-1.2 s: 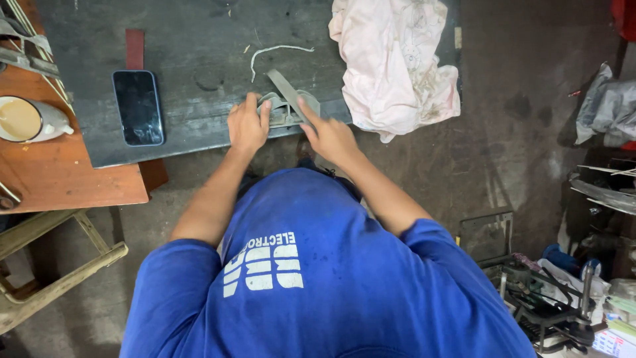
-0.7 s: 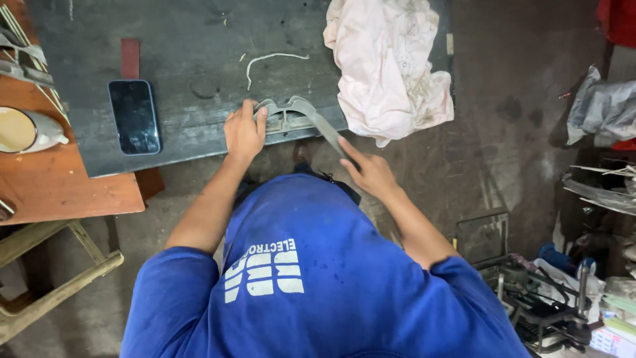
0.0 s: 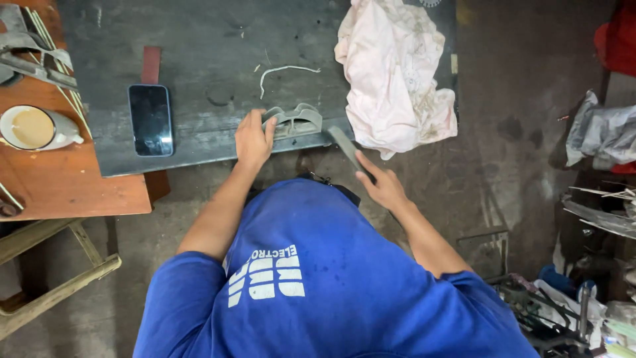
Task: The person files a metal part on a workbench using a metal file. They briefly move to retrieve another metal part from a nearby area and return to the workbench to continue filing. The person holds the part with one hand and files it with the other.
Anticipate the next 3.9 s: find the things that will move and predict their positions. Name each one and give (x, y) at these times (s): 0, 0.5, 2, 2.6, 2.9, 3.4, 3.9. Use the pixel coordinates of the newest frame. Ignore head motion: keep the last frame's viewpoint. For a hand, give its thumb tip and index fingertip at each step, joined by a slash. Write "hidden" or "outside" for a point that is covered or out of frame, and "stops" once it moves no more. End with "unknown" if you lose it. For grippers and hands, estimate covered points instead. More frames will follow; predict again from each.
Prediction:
flat metal file: (351, 152) (321, 131) (358, 156) (340, 141) (338, 142) (341, 150) (304, 87)
left hand: (274, 119)/(264, 113) (291, 137)/(277, 122) (290, 135)/(273, 128) stops
right hand: (362, 177)/(357, 155) (333, 153)/(326, 133) (364, 175)/(361, 156) (348, 159)/(345, 143) (348, 161)/(344, 144) (352, 168)/(348, 153) (314, 107)/(310, 90)

